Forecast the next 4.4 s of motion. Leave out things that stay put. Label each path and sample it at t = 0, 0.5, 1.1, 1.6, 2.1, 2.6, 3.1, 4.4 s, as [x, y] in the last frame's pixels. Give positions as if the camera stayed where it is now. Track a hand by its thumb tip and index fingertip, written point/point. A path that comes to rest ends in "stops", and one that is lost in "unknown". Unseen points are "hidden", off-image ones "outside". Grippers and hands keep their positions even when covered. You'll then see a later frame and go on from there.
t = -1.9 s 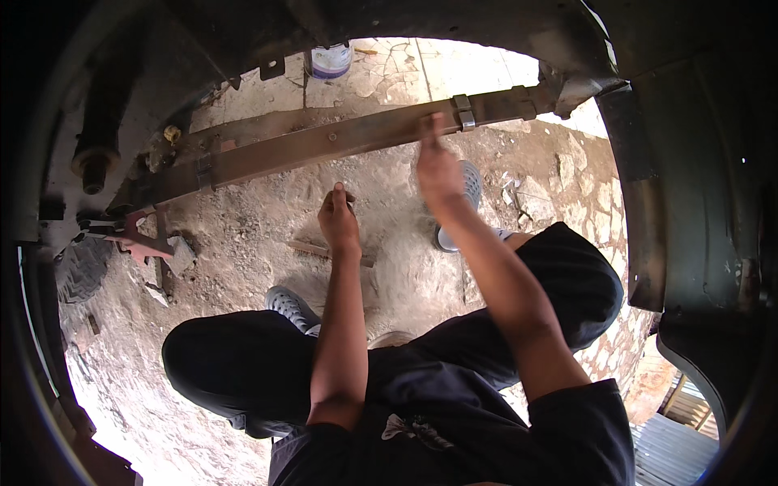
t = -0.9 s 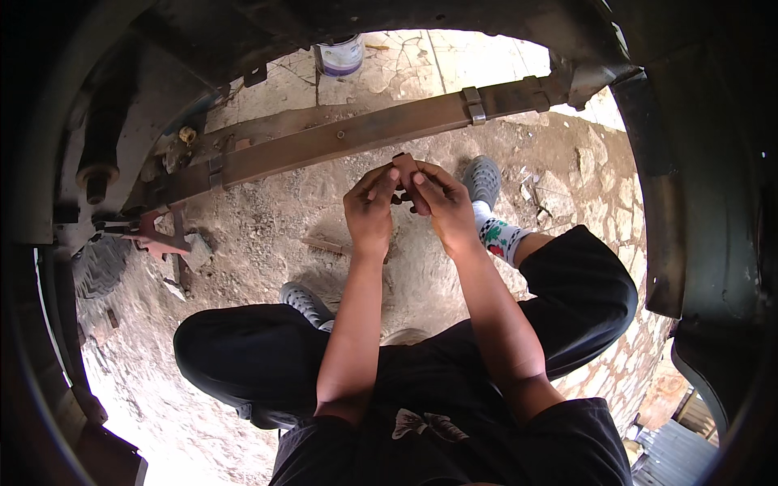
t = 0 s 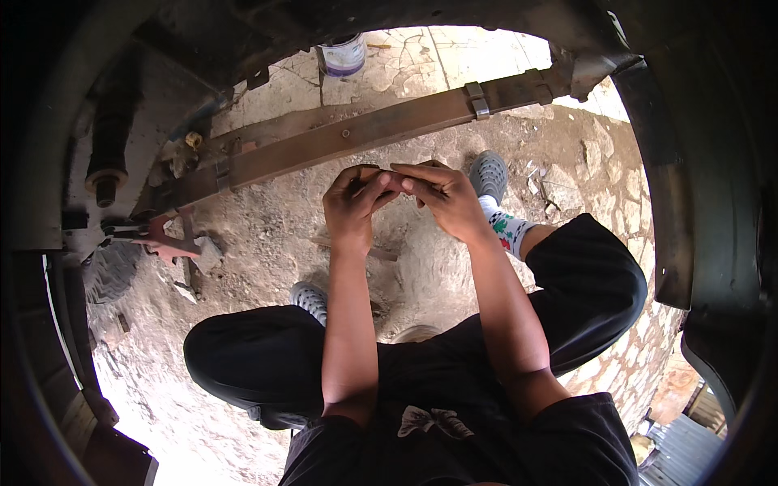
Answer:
small reddish-brown piece of sandpaper: [394, 181] [373, 238] [400, 174] [458, 112] [458, 113] [429, 121] [401, 131] [385, 135]
left hand: [383, 174]/[380, 167] [372, 197]/[388, 206] [397, 192]/[389, 185] [356, 112]/[354, 106] [362, 102]/[355, 102] [365, 98]/[356, 107] [361, 97]/[349, 113] [355, 95]/[354, 113]
right hand: [404, 185]/[400, 162] [394, 218]/[385, 190] [403, 178]/[395, 173] [462, 110]/[462, 99] [470, 140]/[460, 106] [449, 151]/[440, 113] [419, 158]/[402, 124] [410, 157]/[388, 125]

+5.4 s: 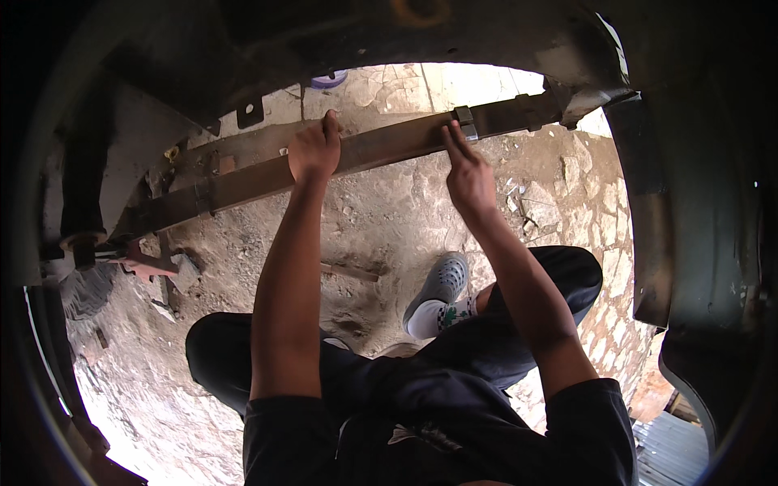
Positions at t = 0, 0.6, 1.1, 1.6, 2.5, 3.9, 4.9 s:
left hand: [333, 114]/[335, 132] [343, 111]/[344, 129] [344, 112]/[335, 130] [340, 112]/[331, 134] [319, 124]/[312, 139] [311, 130]/[301, 142] [309, 129]/[300, 141]
right hand: [446, 162]/[435, 127] [392, 179]/[385, 144] [386, 183]/[378, 147] [389, 182]/[374, 150] [375, 188]/[362, 155] [392, 189]/[384, 144] [385, 180]/[376, 144]

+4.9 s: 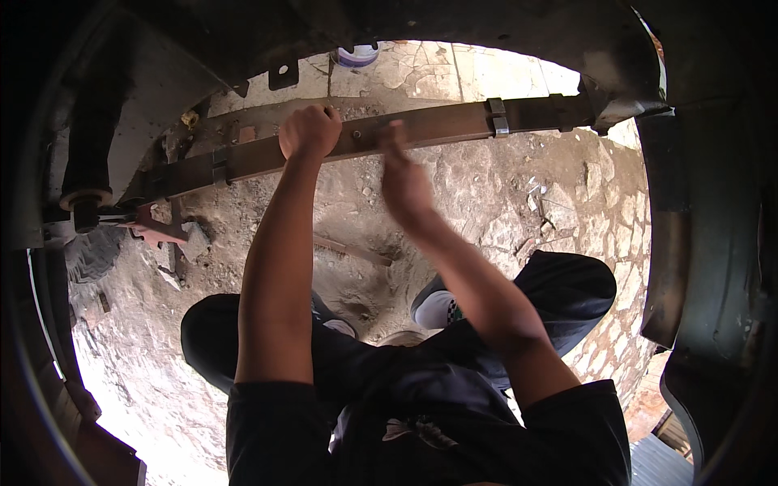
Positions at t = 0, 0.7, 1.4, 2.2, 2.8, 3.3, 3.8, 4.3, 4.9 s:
right hand: [405, 164]/[398, 127] [455, 125]/[449, 113] [427, 137]/[430, 107] [471, 132]/[472, 105] [416, 153]/[410, 116] [399, 159]/[387, 124] [397, 178]/[383, 136] [396, 168]/[378, 127] [449, 153]/[436, 123]

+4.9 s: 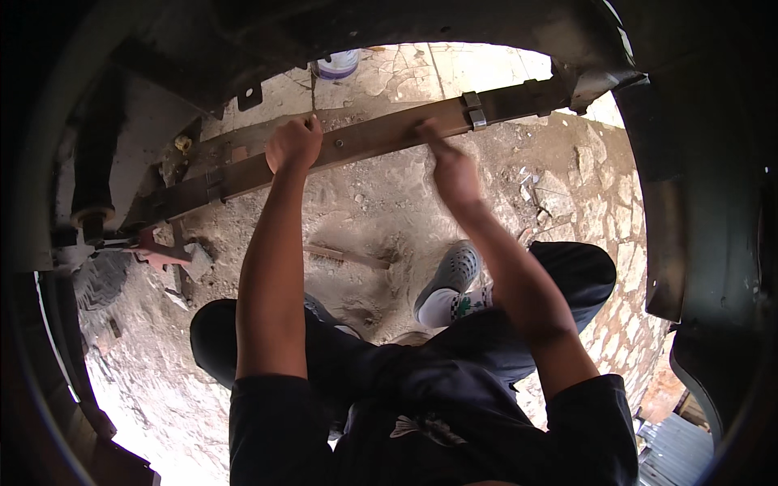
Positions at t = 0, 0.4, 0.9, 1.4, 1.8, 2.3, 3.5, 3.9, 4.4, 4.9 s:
small reddish-brown piece of sandpaper: [424, 129] [376, 148] [390, 140] [402, 135] [374, 143] [391, 138] [457, 124] hidden hidden hidden
right hand: [435, 152]/[419, 124] [406, 172]/[380, 142] [418, 160]/[392, 135] [430, 154]/[403, 131] [409, 162]/[383, 139] [419, 159]/[392, 135] [472, 145]/[455, 116] [469, 134]/[454, 109] [466, 134]/[453, 110] [460, 123]/[451, 103]

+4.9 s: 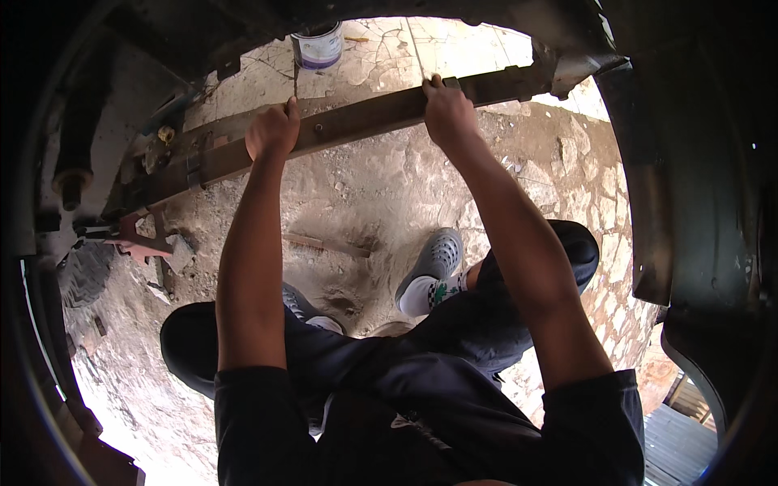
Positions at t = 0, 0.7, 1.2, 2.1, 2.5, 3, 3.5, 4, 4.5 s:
small reddish-brown piece of sandpaper: hidden [434, 93] [425, 109] hidden hidden hidden [409, 112] hidden hidden
right hand: [438, 111]/[430, 91] [449, 119]/[430, 88] [436, 127]/[419, 98] [433, 112]/[419, 90] [435, 114]/[417, 89] [425, 135]/[407, 106] [420, 136]/[405, 106] [375, 156]/[358, 125] [369, 150]/[352, 119]

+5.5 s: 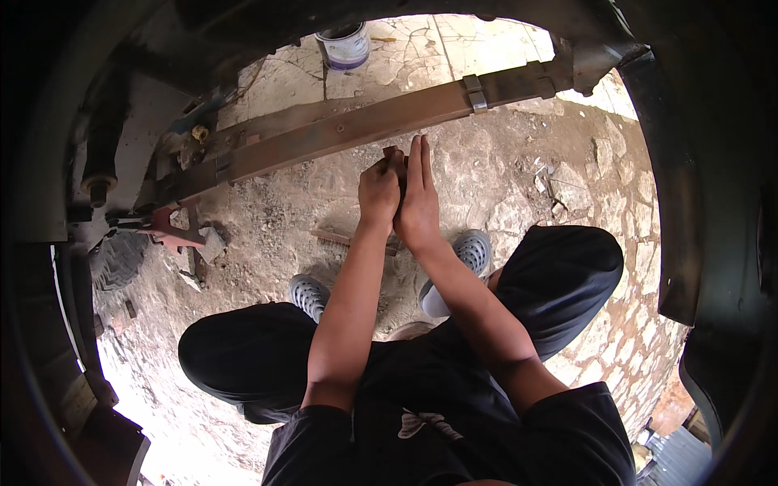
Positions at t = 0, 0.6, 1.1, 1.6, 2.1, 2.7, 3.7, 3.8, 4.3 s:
small reddish-brown piece of sandpaper: [400, 164] [393, 141] [369, 146] [366, 147] hidden hidden hidden hidden [452, 128]
left hand: [395, 150]/[409, 164] [380, 123]/[398, 143] [360, 126]/[370, 143] [357, 127]/[371, 146] [375, 122]/[384, 139] [369, 124]/[380, 135] [428, 110]/[433, 127] [388, 120]/[396, 136] [436, 107]/[443, 125]
right hand: [404, 179]/[428, 138] [454, 163]/[482, 143] [500, 139]/[518, 124] [462, 57]/[465, 57] [467, 64]/[476, 74] stops

